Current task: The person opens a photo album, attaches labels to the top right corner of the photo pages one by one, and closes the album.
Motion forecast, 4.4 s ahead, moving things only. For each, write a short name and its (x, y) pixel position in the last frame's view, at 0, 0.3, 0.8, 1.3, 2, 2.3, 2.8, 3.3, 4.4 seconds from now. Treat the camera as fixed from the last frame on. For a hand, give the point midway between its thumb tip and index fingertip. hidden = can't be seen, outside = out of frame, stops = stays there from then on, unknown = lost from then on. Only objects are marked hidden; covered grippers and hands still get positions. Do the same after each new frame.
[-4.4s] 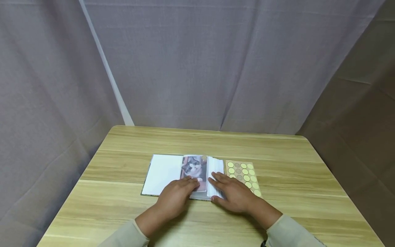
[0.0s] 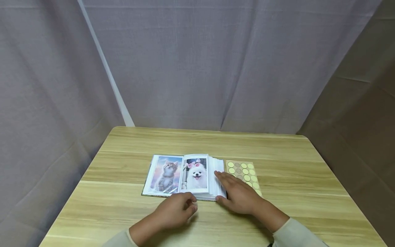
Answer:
left hand: (204, 204) (210, 206) (218, 207) (226, 206) (232, 202) (236, 202) (240, 202) (240, 197) (238, 185)
right hand: (223, 183) (227, 183) (234, 183) (242, 183) (248, 183) (249, 183) stops

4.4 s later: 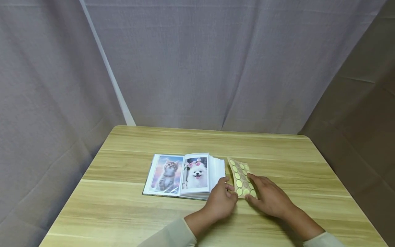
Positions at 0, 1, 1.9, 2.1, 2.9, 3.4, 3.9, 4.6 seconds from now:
left hand: (239, 185) (243, 194) (243, 194) (244, 194) (241, 184) (239, 183) (240, 183) (239, 186)
right hand: (253, 183) (249, 186) (250, 189) (250, 189) (250, 192) (251, 193) (252, 193) (255, 193)

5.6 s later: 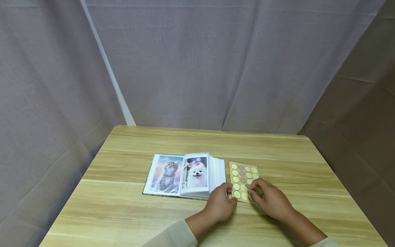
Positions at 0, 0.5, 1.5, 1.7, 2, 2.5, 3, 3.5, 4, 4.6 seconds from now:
round yellow sticker: (248, 187) (248, 186) (247, 183) (247, 183) (247, 183) (245, 181) (241, 179) (237, 176) (231, 173) (224, 170)
left hand: (241, 192) (243, 196) (221, 187) (215, 186) (208, 188) (202, 194) (202, 196) unknown
right hand: (255, 190) (255, 189) (255, 185) (255, 185) (255, 185) (254, 184) (250, 181) (245, 177) (240, 174) (234, 172)

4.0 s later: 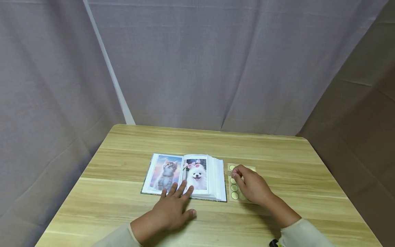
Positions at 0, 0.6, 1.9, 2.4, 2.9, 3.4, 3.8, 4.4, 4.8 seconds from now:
round yellow sticker: (230, 173) (223, 170) (210, 166) (207, 164) (203, 162) (200, 161) (198, 161) (194, 160) (192, 160)
right hand: (238, 174) (233, 172) (220, 167) (217, 165) (213, 163) (210, 162) (207, 161) (204, 161) (201, 161)

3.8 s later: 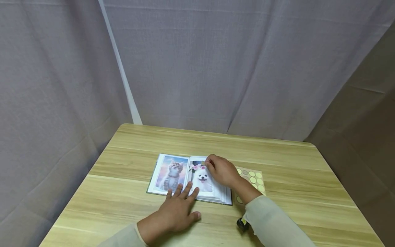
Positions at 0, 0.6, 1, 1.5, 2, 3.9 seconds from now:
round yellow sticker: (204, 163) (200, 162) (198, 162) (195, 162) (192, 161) hidden
right hand: (213, 164) (210, 163) (207, 162) (205, 162) (202, 160) unknown

